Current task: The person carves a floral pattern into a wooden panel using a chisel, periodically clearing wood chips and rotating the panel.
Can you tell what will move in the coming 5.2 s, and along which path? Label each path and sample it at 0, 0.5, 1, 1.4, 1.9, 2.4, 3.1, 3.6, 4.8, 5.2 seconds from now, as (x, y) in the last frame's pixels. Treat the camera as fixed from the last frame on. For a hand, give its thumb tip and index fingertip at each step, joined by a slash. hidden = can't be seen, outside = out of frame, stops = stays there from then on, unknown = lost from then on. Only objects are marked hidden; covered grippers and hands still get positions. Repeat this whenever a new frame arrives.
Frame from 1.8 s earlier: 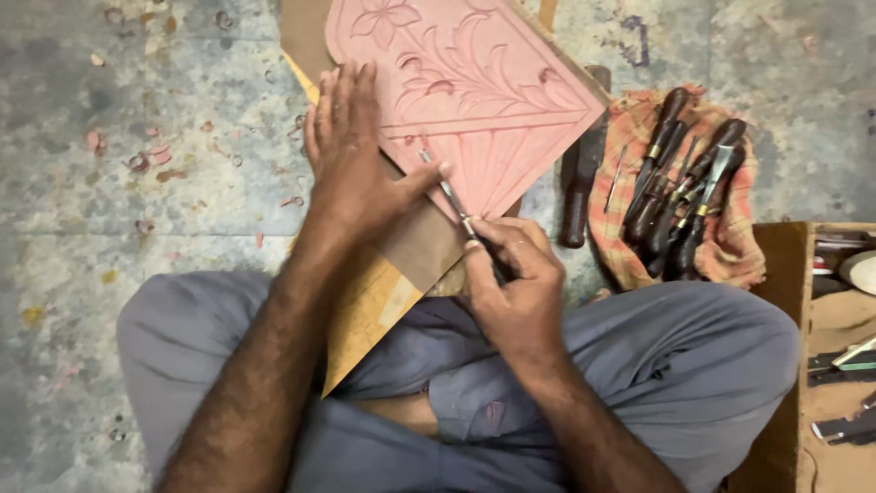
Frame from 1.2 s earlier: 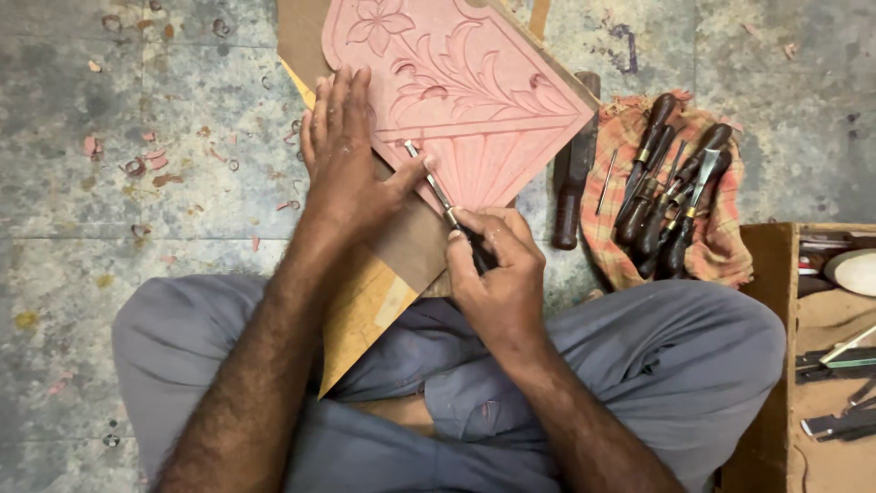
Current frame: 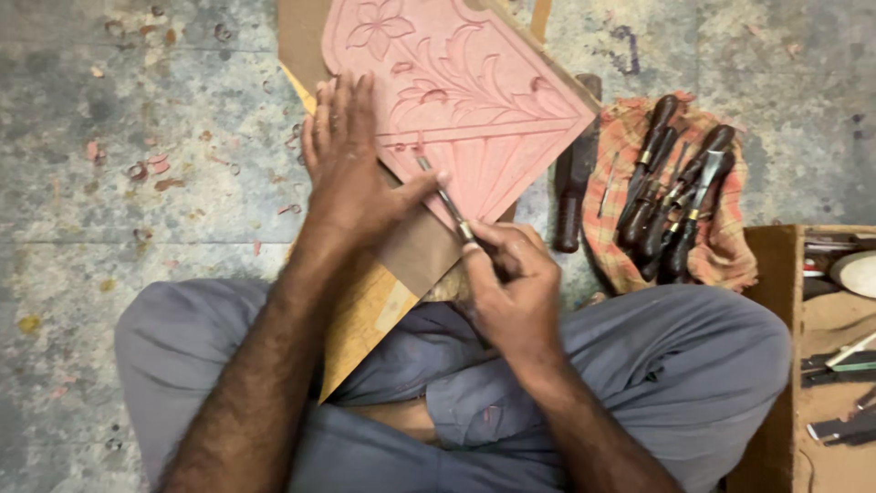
dark-handled carving chisel: (464, 229) (465, 231) (489, 224) (474, 243) (462, 225) (465, 228) (463, 214) (468, 233) (463, 231) (460, 232)
left hand: (444, 184)/(363, 74) (442, 183)/(363, 76) (416, 148)/(346, 70) (452, 194)/(361, 70) (448, 180)/(363, 66) (449, 184)/(358, 68) (441, 175)/(357, 69) (433, 173)/(352, 67) (436, 178)/(351, 66) (435, 181)/(354, 65)
right hand: (475, 247)/(473, 227) (475, 248)/(472, 227) (500, 246)/(500, 220) (484, 261)/(481, 236) (471, 245)/(469, 220) (476, 245)/(474, 222) (473, 232)/(472, 207) (479, 255)/(477, 232) (474, 249)/(473, 227) (468, 251)/(467, 229)

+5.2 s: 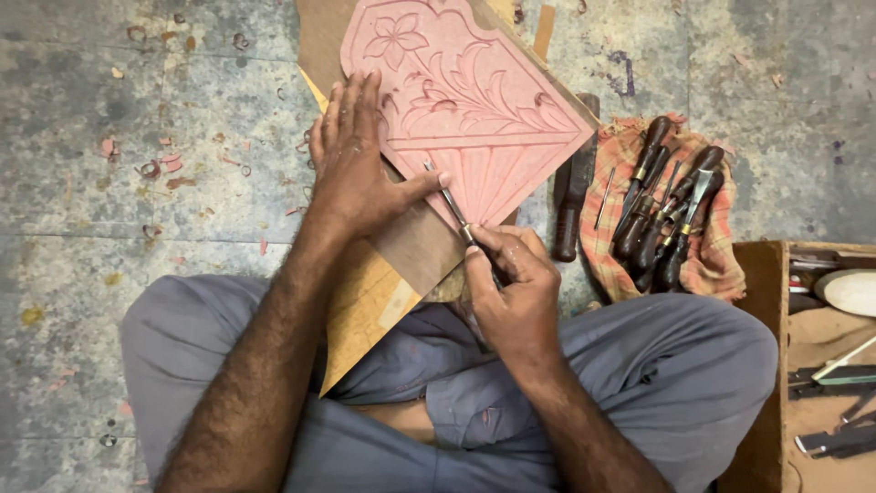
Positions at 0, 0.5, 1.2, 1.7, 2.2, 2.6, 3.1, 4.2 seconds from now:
dark-handled carving chisel: (467, 233) (491, 219) (528, 249) (527, 267) (509, 279) (509, 283) (500, 270) (501, 272)
left hand: (443, 185)/(369, 72) (438, 178)/(359, 78) (379, 156)/(319, 94) (476, 260)/(408, 141) (480, 252)/(393, 123) (479, 252)/(392, 126) (477, 240)/(387, 123) (470, 237)/(380, 109)
right hand: (474, 251)/(473, 230) (499, 237)/(499, 217) (539, 270)/(542, 245) (535, 288)/(541, 265) (519, 303)/(524, 278) (516, 309)/(521, 287) (505, 294)/(512, 274) (507, 295)/(513, 275)

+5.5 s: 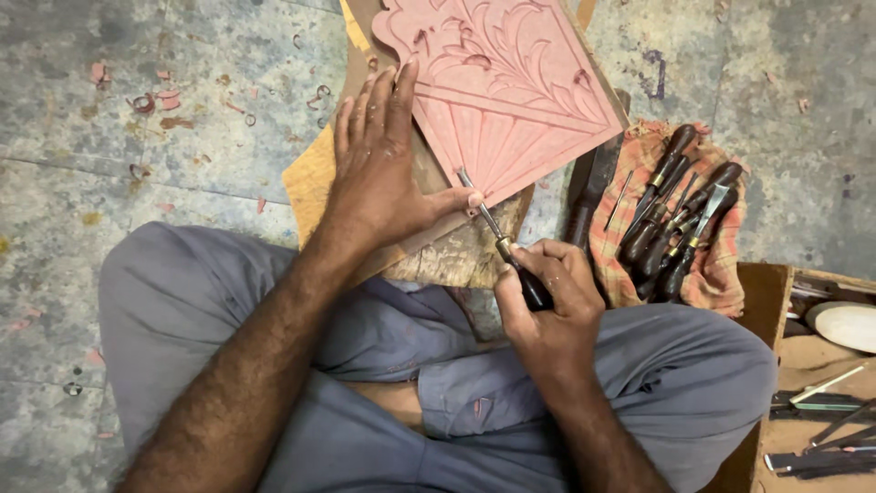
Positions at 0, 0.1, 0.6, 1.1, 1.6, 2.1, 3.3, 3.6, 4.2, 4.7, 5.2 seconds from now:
dark-handled carving chisel: (504, 246) (502, 241) (501, 248) (483, 209) (509, 242) (508, 241) (499, 223) (497, 217) (516, 242) (513, 238) (510, 235)
pink carved panel on backing board: (498, 77) (499, 76) (494, 76) (501, 81) (507, 77) (507, 77) (508, 75) stops
left hand: (474, 203)/(405, 59) (468, 198)/(403, 63) (472, 206)/(398, 63) (464, 177)/(397, 55) (460, 158)/(387, 44) (486, 200)/(411, 55) (472, 179)/(408, 48) (467, 172)/(407, 44) (470, 168)/(396, 38) (487, 196)/(413, 45) (480, 190)/(409, 45)
right hand: (507, 269)/(519, 251) (507, 266)/(515, 245) (505, 269)/(514, 248) (488, 233)/(496, 216) (518, 266)/(526, 245) (516, 264)/(524, 243) (503, 243)/(511, 228) (505, 239)/(511, 220) (521, 263)/(528, 242) (518, 261)/(525, 240) (516, 255)/(525, 234)

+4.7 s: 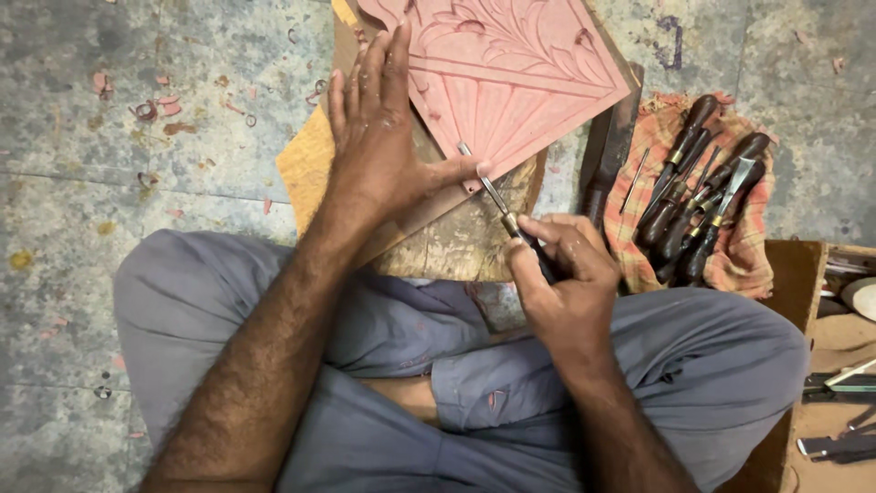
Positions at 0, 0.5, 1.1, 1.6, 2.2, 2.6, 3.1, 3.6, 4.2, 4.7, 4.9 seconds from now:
dark-handled carving chisel: (511, 222) (507, 219) (501, 208) (486, 182) (512, 240) (513, 238) (512, 234) (507, 226) (500, 219) (488, 175) (521, 166)
pink carved panel on backing board: (498, 45) (496, 45) (492, 48) (496, 59) (481, 50) (488, 48) (491, 53) (490, 48) (486, 53) (492, 54) (496, 56)
left hand: (483, 181)/(395, 27) (476, 175)/(391, 27) (473, 166)/(386, 26) (461, 136)/(383, 25) (486, 199)/(393, 42) (483, 192)/(399, 42) (482, 191)/(399, 44) (481, 184)/(394, 40) (476, 185)/(391, 40) (474, 173)/(388, 41) (423, 109)/(365, 8)
right hand: (517, 245)/(523, 223) (515, 239)/(523, 217) (512, 228)/(513, 209) (497, 201)/(501, 179) (522, 261)/(527, 240) (521, 261)/(526, 238) (523, 257)/(526, 233) (517, 249)/(522, 224) (507, 242)/(513, 219) (496, 198)/(499, 175) (530, 186)/(536, 166)

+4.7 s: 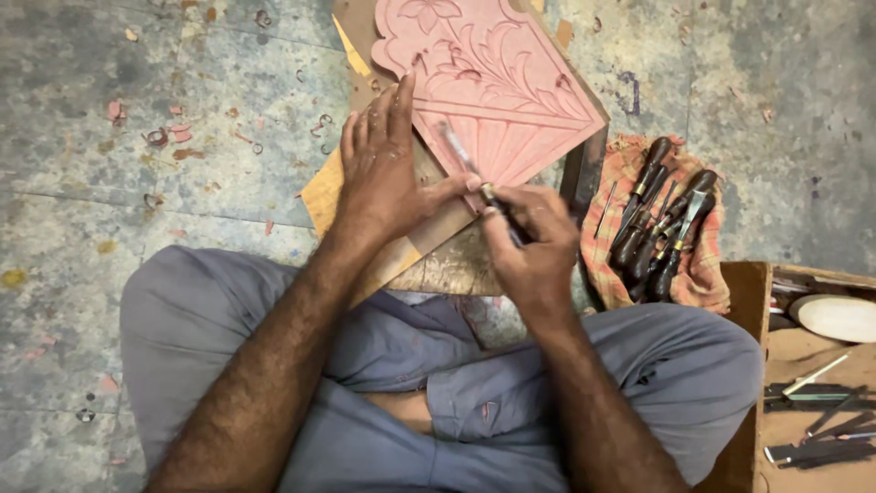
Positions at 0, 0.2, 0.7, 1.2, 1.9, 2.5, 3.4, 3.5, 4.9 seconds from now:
dark-handled carving chisel: (487, 193) (516, 185) (497, 223) (491, 202) (480, 184) (498, 206) (493, 198) (491, 191) (474, 183)
left hand: (471, 192)/(400, 74) (427, 134)/(381, 45) (474, 191)/(400, 51) (470, 177)/(409, 48) (457, 155)/(403, 48) (456, 147)/(383, 54) (470, 163)/(396, 72) (469, 156)/(399, 70) (455, 150)/(400, 79)
right hand: (494, 213)/(498, 193) (524, 203)/(529, 186) (505, 241)/(509, 222) (498, 223)/(500, 204) (490, 198)/(495, 182) (508, 226)/(511, 206) (504, 216)/(506, 200) (501, 210)/(503, 193) (480, 202)/(486, 185)

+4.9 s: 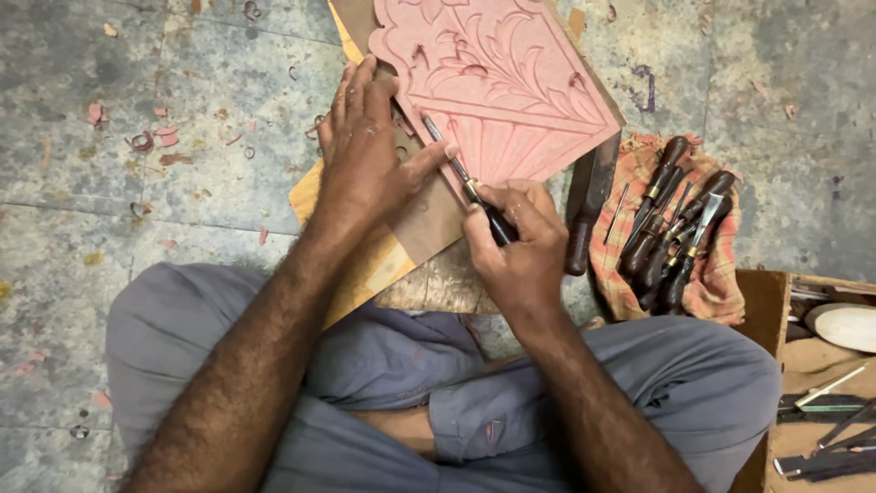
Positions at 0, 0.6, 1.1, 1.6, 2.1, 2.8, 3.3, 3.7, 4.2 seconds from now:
dark-handled carving chisel: (471, 189) (495, 198) (497, 217) (489, 202) (485, 191) (474, 185) (470, 186) stops
left hand: (451, 153)/(393, 79) (427, 134)/(384, 92) (471, 183)/(386, 75) (465, 171)/(385, 75) (465, 165)/(385, 73) (459, 156)/(388, 74) (458, 159)/(387, 75) (453, 155)/(386, 77) (449, 157)/(388, 73)
right hand: (477, 209)/(483, 191) (502, 219)/(507, 197) (504, 234)/(506, 213) (496, 221)/(499, 202) (493, 207)/(496, 188) (483, 204)/(487, 183) (479, 206)/(484, 184) (475, 203)/(479, 184) (473, 208)/(478, 189)

